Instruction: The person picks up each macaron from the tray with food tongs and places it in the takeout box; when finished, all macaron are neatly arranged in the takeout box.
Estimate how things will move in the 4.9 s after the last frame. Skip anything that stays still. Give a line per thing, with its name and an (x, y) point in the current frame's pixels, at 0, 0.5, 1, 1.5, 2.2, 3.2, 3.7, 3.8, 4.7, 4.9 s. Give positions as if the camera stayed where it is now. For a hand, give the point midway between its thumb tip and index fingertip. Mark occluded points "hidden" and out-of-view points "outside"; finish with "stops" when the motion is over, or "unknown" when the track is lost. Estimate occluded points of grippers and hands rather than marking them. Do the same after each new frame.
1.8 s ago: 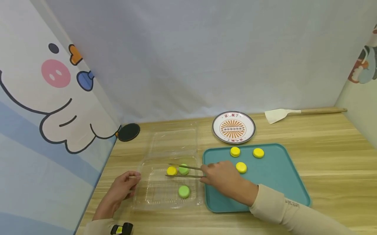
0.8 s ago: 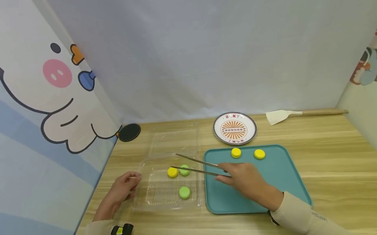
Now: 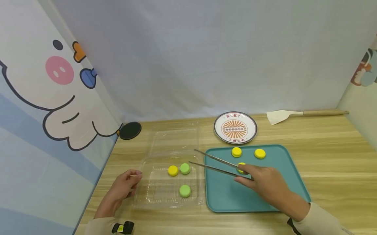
metal food tongs: (221, 166) (239, 163) (252, 163) (260, 164) (263, 163) (261, 162) (255, 160) (254, 160) (230, 159) (225, 162)
yellow macaron: (237, 152) (237, 152) (237, 152) (237, 152) (237, 152) (233, 150) (227, 147) (225, 146) (201, 148) (196, 151)
right hand: (232, 172) (248, 171) (261, 171) (267, 172) (270, 170) (267, 168) (261, 166) (260, 165) (238, 165) (233, 167)

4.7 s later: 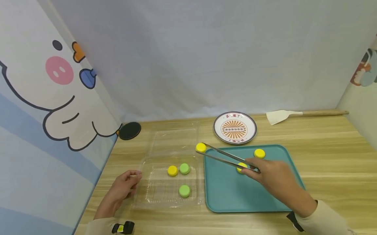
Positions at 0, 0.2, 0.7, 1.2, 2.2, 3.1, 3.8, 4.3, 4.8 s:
metal food tongs: (230, 159) (224, 163) (213, 169) (205, 174) (198, 185) (196, 191) (197, 187) (205, 181) (217, 174)
yellow macaron: (201, 148) (195, 151) (185, 161) (177, 168) (170, 184) (171, 191) stops
right hand: (237, 165) (232, 167) (223, 173) (216, 177) (207, 184) (206, 190) (206, 186) (215, 183) (227, 178)

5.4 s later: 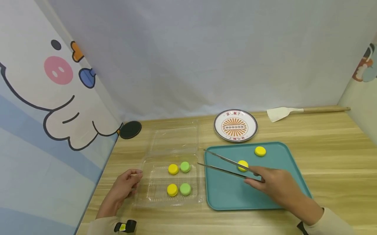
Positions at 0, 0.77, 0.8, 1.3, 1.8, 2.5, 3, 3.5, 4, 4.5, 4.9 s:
metal food tongs: (232, 167) (253, 167) (254, 167) (270, 163) (277, 163) (285, 165) (285, 164) (281, 163) (272, 160) (253, 158) (239, 161)
yellow macaron: (260, 151) (260, 151) (260, 151) (260, 151) (260, 151) (260, 151) (260, 151) (253, 149) (243, 145) (224, 146) (212, 150)
right hand: (241, 173) (260, 172) (261, 172) (276, 170) (284, 171) (292, 174) (293, 175) (287, 171) (278, 168) (259, 165) (248, 166)

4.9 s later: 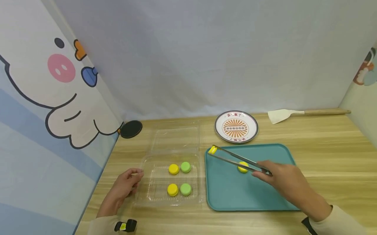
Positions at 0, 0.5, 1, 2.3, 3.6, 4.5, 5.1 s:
metal food tongs: (240, 161) (223, 163) (208, 168) (186, 169) (186, 171) (198, 167) (207, 168)
yellow macaron: (213, 150) (196, 154) (181, 161) (161, 168) stops
right hand: (249, 167) (233, 169) (218, 171) (194, 171) (194, 173) (205, 168) (216, 170)

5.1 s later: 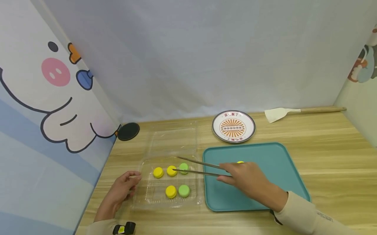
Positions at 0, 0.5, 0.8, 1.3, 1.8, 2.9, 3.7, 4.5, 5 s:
metal food tongs: (205, 168) (215, 168) (222, 168) (235, 168) (246, 169) (270, 175) (271, 177) (258, 171) (247, 168)
yellow macaron: (241, 163) (241, 163) (241, 163) (241, 163) (241, 163) (241, 163) (241, 166) (228, 159) (218, 156)
right hand: (214, 170) (226, 173) (233, 173) (245, 173) (256, 175) (278, 183) (278, 185) (265, 177) (256, 173)

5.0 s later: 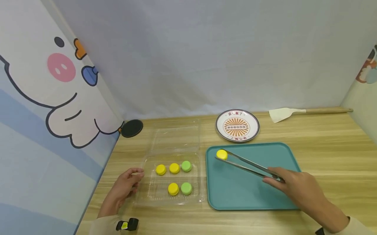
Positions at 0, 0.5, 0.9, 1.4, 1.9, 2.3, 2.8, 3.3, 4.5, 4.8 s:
metal food tongs: (251, 168) (234, 169) (220, 173) (210, 177) (201, 180) (197, 181) (190, 183) (186, 187) (186, 186) (192, 180)
yellow macaron: (222, 155) (204, 159) (192, 165) (183, 171) (174, 177) (169, 178) (164, 182) (158, 188) (158, 191) (158, 191)
right hand: (259, 173) (243, 174) (231, 177) (223, 180) (213, 182) (208, 182) (202, 184) (196, 187) (199, 185) (204, 181)

